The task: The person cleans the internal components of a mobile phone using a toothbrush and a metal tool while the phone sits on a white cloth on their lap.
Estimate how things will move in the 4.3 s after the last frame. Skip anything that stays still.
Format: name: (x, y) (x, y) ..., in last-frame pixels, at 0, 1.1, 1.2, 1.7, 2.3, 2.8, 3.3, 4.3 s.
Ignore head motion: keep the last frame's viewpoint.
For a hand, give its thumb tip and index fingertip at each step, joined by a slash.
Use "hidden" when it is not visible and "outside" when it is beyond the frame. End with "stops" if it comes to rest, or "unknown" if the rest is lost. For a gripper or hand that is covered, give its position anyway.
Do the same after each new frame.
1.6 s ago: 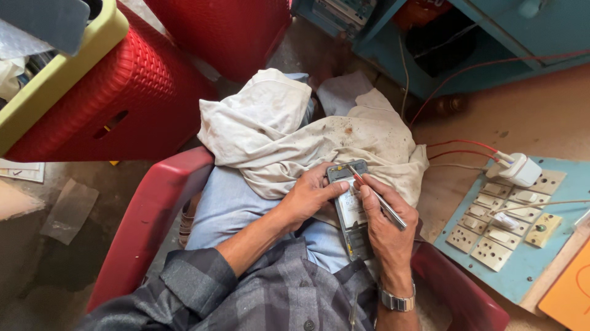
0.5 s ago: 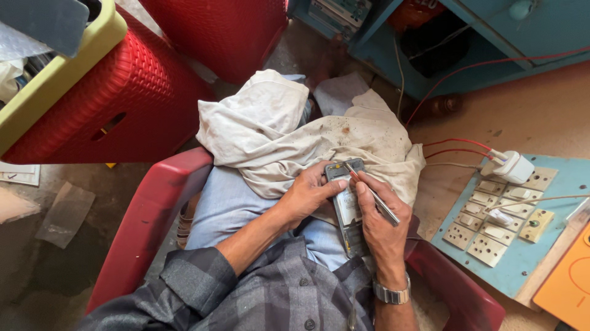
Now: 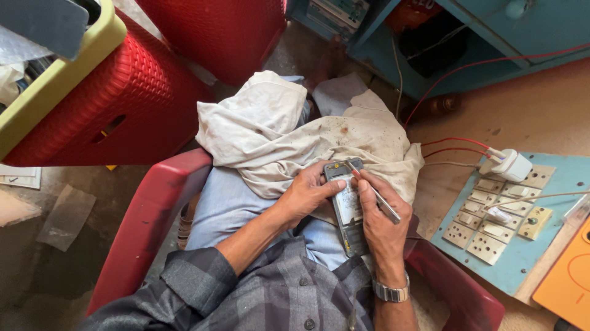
opened phone with exposed battery: (349, 208) (348, 207) (349, 207) (349, 207) (349, 208) (348, 207) (350, 207) (359, 184)
slim metal tool with red tip: (376, 195) (375, 199) (385, 198) (382, 199) (381, 200) (381, 199) (388, 199) (368, 209)
right hand: (361, 184)/(360, 171) (358, 185)/(360, 171) (369, 181)/(370, 169) (369, 185)/(371, 172) (368, 186)/(370, 174) (369, 185)/(370, 172) (374, 181)/(375, 169) (356, 195)/(360, 184)

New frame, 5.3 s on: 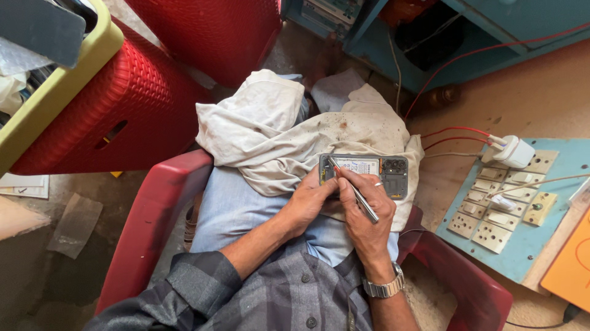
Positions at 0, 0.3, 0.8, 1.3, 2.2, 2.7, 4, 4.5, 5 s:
opened phone with exposed battery: (363, 175) (363, 174) (363, 173) (363, 178) (361, 184) (357, 183) (357, 183) (377, 173) (376, 168)
slim metal tool with red tip: (356, 193) (353, 193) (354, 192) (395, 179) (391, 189) (387, 189) (386, 188) (385, 187) (372, 192)
left hand: (339, 177)/(344, 171) (339, 176)/(343, 171) (340, 175)/(343, 168) (346, 183)/(352, 175) (354, 173)/(359, 164) (351, 172)/(359, 162) (349, 171)/(360, 153) (356, 175)/(349, 161) (352, 173)/(351, 160)
right hand: (342, 181)/(344, 167) (341, 181)/(342, 168) (342, 179)/(342, 165) (379, 168)/(375, 155) (373, 180)/(374, 167) (371, 180)/(370, 168) (371, 179)/(370, 168) (370, 173)/(370, 160) (354, 178)/(355, 165)

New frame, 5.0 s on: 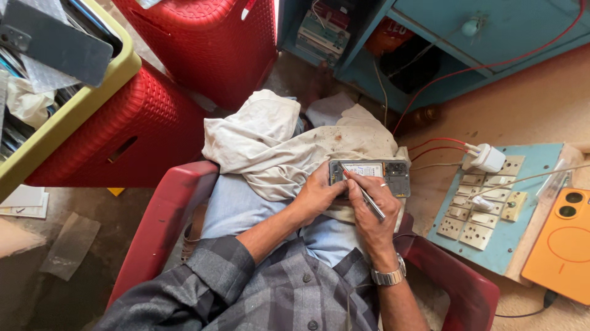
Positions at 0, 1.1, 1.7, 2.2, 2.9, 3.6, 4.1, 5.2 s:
slim metal tool with red tip: (365, 195) (366, 198) (365, 196) (366, 197) (369, 197) (365, 197) (370, 197) (411, 206)
right hand: (349, 184)/(349, 171) (353, 184)/(353, 173) (353, 184)/(353, 174) (353, 184)/(354, 174) (355, 184)/(354, 174) (352, 185)/(352, 174) (357, 183)/(356, 172) (403, 190)/(407, 180)

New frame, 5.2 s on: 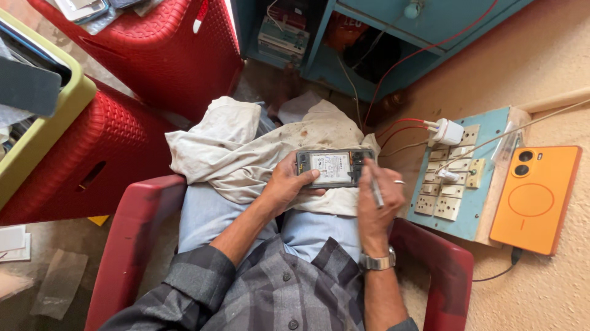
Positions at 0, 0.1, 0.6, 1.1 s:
slim metal tool with red tip: (374, 184) (383, 183) (343, 186) (338, 176)
right hand: (365, 169)/(368, 159) (375, 168)/(379, 159) (333, 172)/(333, 159) (327, 166)/(323, 157)

